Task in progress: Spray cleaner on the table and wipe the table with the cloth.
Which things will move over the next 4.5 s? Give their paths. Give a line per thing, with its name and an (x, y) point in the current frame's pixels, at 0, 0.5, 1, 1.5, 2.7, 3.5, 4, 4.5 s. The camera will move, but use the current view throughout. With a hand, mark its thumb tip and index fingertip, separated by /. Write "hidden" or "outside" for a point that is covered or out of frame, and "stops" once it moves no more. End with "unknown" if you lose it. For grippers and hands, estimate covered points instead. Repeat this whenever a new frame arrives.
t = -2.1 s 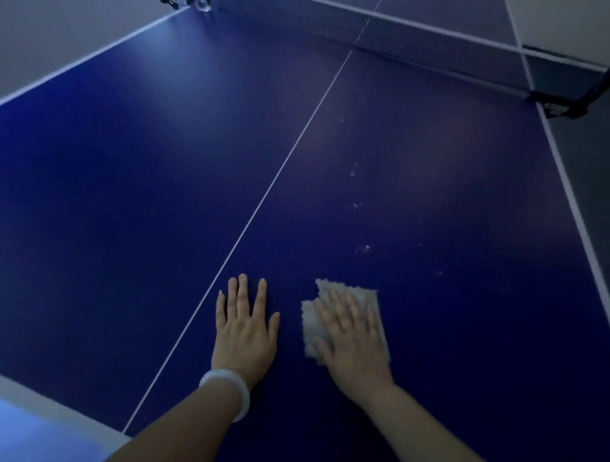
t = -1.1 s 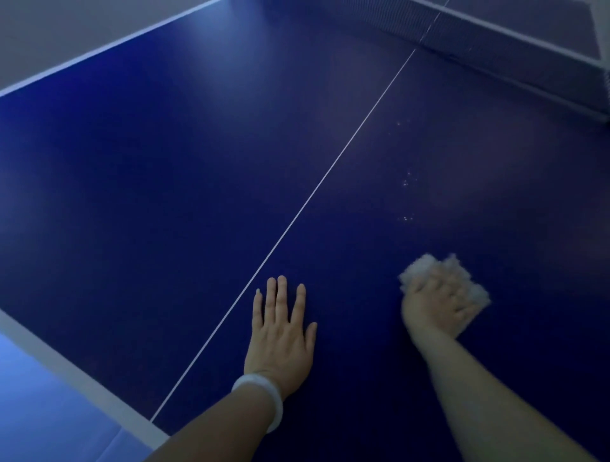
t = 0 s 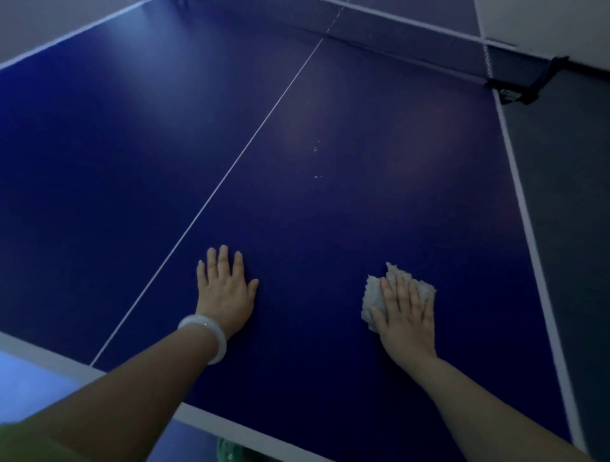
gray cleaning cloth: (398, 300) (522, 388) (505, 351) (502, 321) (512, 219) (421, 262) (467, 253) (500, 246)
left hand: (255, 276)/(236, 248) (400, 357)/(361, 321) (401, 356)/(362, 322) (406, 353)/(363, 322) (458, 332)/(420, 340) (458, 334)/(418, 344) (461, 334)/(420, 343) (472, 271)/(441, 273)
right hand: (377, 306)/(390, 277) (506, 402)/(501, 360) (492, 369)/(480, 331) (493, 342)/(478, 307) (506, 228)/(498, 206) (421, 283)/(399, 261) (465, 272)/(447, 247) (510, 266)/(483, 247)

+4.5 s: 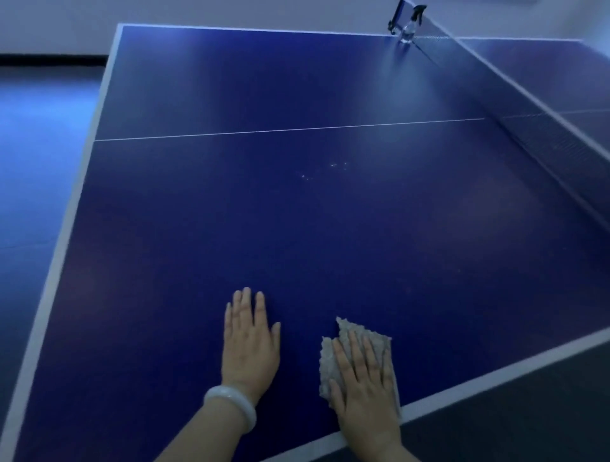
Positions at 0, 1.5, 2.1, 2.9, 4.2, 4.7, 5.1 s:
gray cleaning cloth: (356, 364) (470, 272) (491, 305) (473, 345) (546, 296) (523, 268) (438, 234)
left hand: (278, 320)/(256, 290) (313, 317)/(280, 293) (313, 315)/(280, 290) (322, 315)/(295, 289) (421, 315)/(384, 292) stops
right hand: (335, 385)/(343, 346) (451, 267)/(463, 251) (472, 298)/(484, 282) (455, 356)/(459, 327) (526, 294)/(539, 272) (506, 266)/(512, 248) (429, 242)/(421, 221)

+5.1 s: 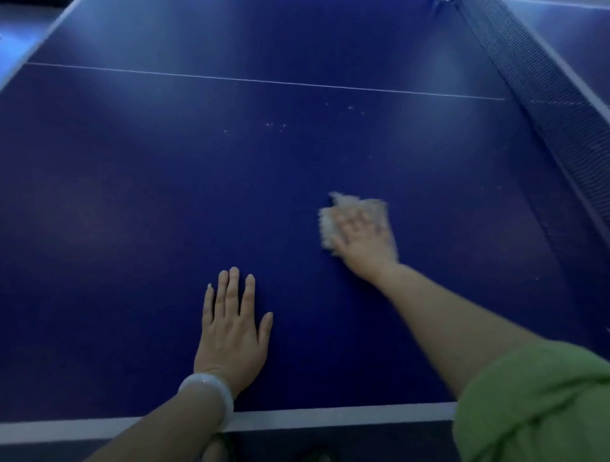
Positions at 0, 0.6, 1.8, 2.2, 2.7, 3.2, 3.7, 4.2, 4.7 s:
gray cleaning cloth: (354, 224) (408, 337) (531, 340) outside (560, 322) (528, 266) (542, 314) (523, 292) (492, 251)
left hand: (268, 311)/(247, 276) (267, 314)/(245, 282) (444, 292)/(416, 255) (444, 291)/(415, 258) (446, 293)/(415, 259) (445, 293)/(415, 257) (439, 293)/(412, 260) (439, 296)/(411, 266) (410, 241)/(384, 217)
right hand: (338, 231)/(339, 204) (384, 353)/(391, 311) (502, 342)/(518, 311) outside (535, 331)/(536, 296) (506, 269)/(505, 239) (514, 312)/(532, 287) (497, 289)/(512, 266) (473, 253)/(481, 232)

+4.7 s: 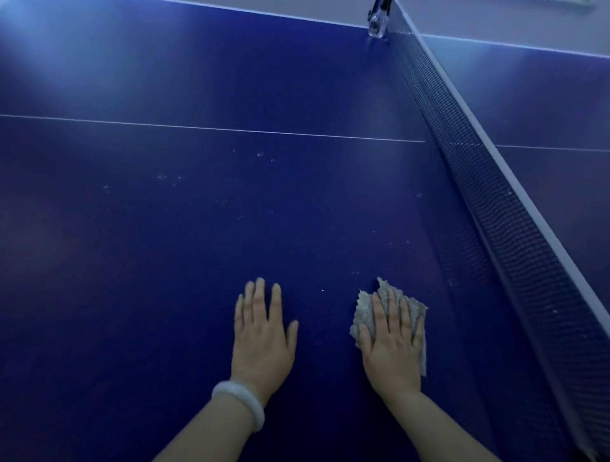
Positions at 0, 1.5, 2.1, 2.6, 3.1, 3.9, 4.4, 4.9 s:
gray cleaning cloth: (389, 320) (427, 273) (370, 255) (401, 268) (447, 268) (439, 215) (412, 189) (344, 169)
left hand: (294, 318)/(274, 287) (296, 307)/(272, 277) (294, 308)/(271, 279) (293, 308)/(270, 277) (354, 270)/(328, 241) (365, 234)/(340, 211) stops
right hand: (367, 325)/(382, 296) (410, 273)/(416, 252) (342, 253)/(360, 231) (378, 268)/(388, 245) (426, 267)/(440, 244) (422, 215)/(427, 195) (398, 193)/(395, 175) (328, 176)/(323, 158)

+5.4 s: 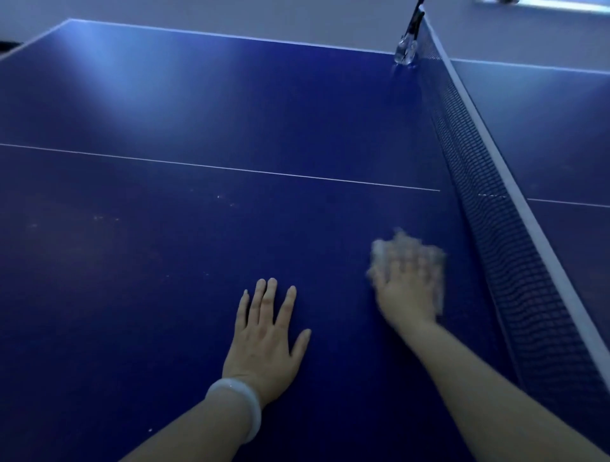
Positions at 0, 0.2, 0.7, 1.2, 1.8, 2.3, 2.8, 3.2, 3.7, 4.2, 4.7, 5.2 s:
gray cleaning cloth: (408, 269) (399, 296) (357, 356) (354, 360) outside (233, 357) (224, 328) (247, 284) (281, 221) (172, 224) (170, 241) (151, 287)
left hand: (307, 327)/(290, 282) (306, 327)/(289, 283) (301, 324)/(290, 285) (115, 367)/(110, 321) (112, 365)/(107, 321) (108, 367)/(105, 322) (46, 311)/(21, 281) (56, 303)/(27, 279) (53, 302)/(26, 278) (44, 303)/(28, 277) (51, 302)/(24, 277) (51, 301)/(22, 278)
right hand: (381, 267)/(395, 239) (374, 305)/(373, 272) (324, 352)/(351, 317) (323, 353)/(349, 319) outside/(227, 408) (191, 346)/(235, 313) (185, 324)/(222, 289) (205, 278)/(249, 249) (247, 216)/(278, 200) (146, 237)/(150, 210) (143, 254)/(147, 223) (119, 285)/(156, 255)

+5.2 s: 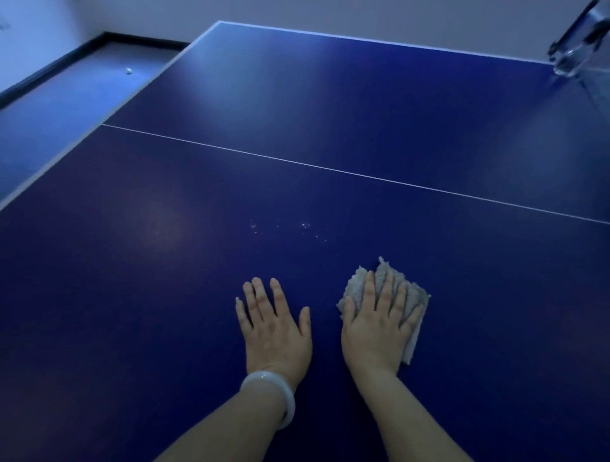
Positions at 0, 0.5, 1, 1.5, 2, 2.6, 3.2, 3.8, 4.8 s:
gray cleaning cloth: (383, 304) (379, 300) (305, 290) (290, 223) (289, 210) (284, 296) (289, 298) (282, 244) (185, 278)
left hand: (302, 305)/(267, 278) (214, 287)/(198, 252) (192, 274)/(177, 244) (192, 274)/(177, 243) (192, 273)/(176, 243) (192, 273)/(176, 244) (78, 310)/(67, 277) stops
right hand: (354, 298)/(379, 272) (352, 296)/(374, 269) (281, 290)/(301, 259) (267, 223)/(276, 198) (262, 207)/(276, 189) (256, 290)/(287, 264) (259, 291)/(286, 266) (259, 247)/(271, 222) (161, 300)/(163, 266)

